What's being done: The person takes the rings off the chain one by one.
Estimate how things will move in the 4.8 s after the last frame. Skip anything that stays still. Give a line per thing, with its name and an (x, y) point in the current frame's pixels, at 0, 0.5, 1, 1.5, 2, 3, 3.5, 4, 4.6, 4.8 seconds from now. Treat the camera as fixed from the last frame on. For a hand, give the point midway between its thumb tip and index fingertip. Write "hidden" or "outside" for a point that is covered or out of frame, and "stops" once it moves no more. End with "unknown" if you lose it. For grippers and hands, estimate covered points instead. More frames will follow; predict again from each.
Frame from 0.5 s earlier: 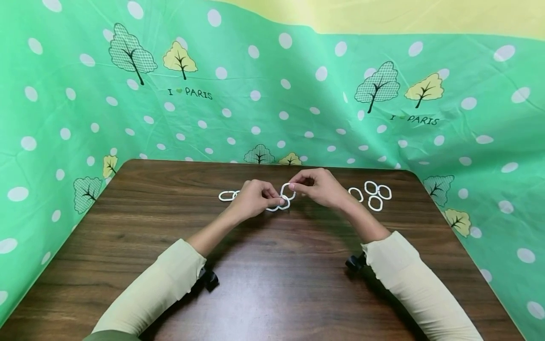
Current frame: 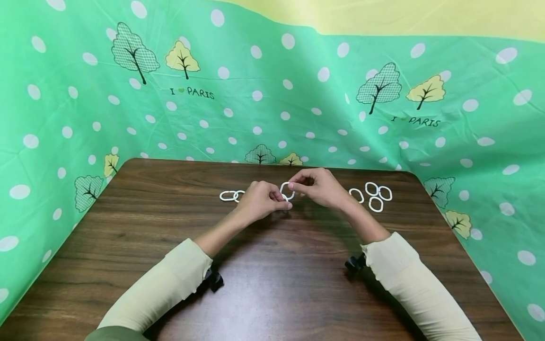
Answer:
white plastic ring chain: (260, 200) (259, 199) (263, 198) (271, 198) stops
left hand: (295, 207) (292, 205) (291, 202) (292, 196) stops
right hand: (297, 187) (300, 185) (305, 184) (305, 190) (307, 194) stops

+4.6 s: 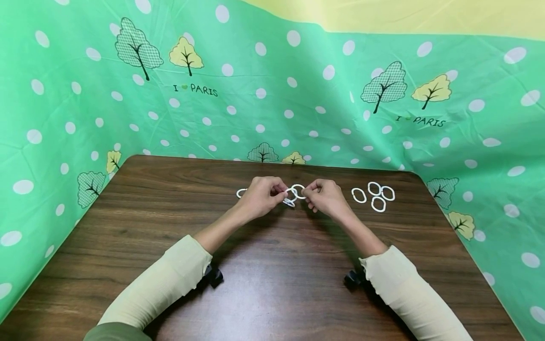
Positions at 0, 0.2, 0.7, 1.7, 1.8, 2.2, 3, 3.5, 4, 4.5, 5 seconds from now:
white plastic ring: (299, 191) (299, 191) (299, 192) (314, 191) (318, 192) (331, 194) (345, 205) (353, 209) (357, 209) stops
right hand: (313, 193) (313, 194) (314, 194) (328, 193) (331, 194) (345, 198) (360, 210) (370, 214) (375, 215) (374, 212) (364, 204)

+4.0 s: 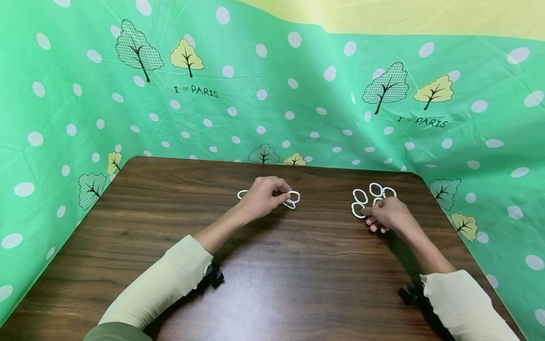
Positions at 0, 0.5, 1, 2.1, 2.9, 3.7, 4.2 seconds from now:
right hand: (376, 217) (375, 214) (365, 206) (322, 197) (301, 194) (304, 195) (308, 197)

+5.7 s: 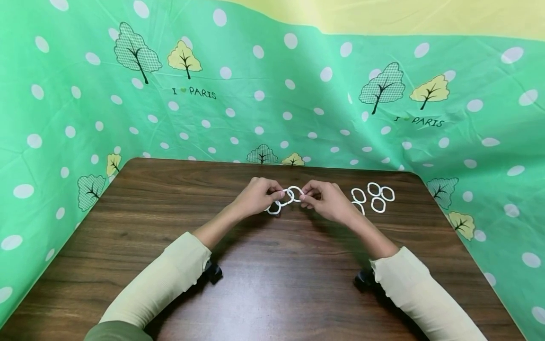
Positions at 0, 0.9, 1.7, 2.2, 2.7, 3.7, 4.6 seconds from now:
white plastic ring: (295, 193) (293, 197) (302, 198) (323, 192) (335, 188) (339, 191) (338, 192)
right hand: (309, 199) (306, 205) (316, 205) (336, 198) (349, 194) (352, 195) (354, 197)

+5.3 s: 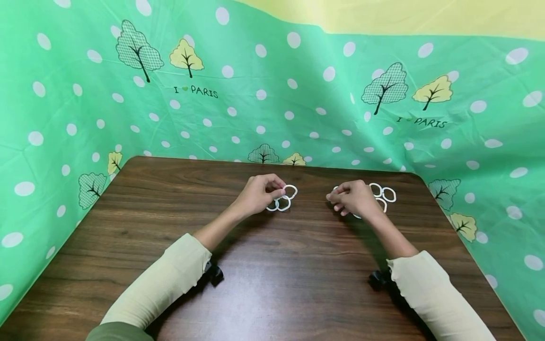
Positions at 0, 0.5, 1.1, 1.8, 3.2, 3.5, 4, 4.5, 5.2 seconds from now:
left hand: (293, 191) (294, 191) (295, 192) (295, 193) (293, 206) (293, 203) (294, 197) stops
right hand: (338, 198) (324, 197) (306, 191) (298, 193) (302, 187) (305, 188) (306, 189) (307, 192) (310, 194)

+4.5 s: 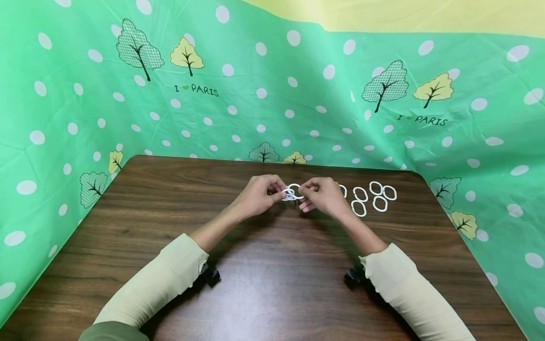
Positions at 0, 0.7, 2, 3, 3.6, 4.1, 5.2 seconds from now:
white plastic ring chain: (289, 195) (291, 195) (293, 198) (283, 195) (280, 189) stops
white plastic ring: (295, 191) (298, 192) (304, 188) (330, 185) (348, 182) stops
left hand: (294, 194) (295, 196) (295, 199) (289, 185) (287, 178) stops
right hand: (308, 191) (311, 193) (317, 188) (345, 184) (363, 184) stops

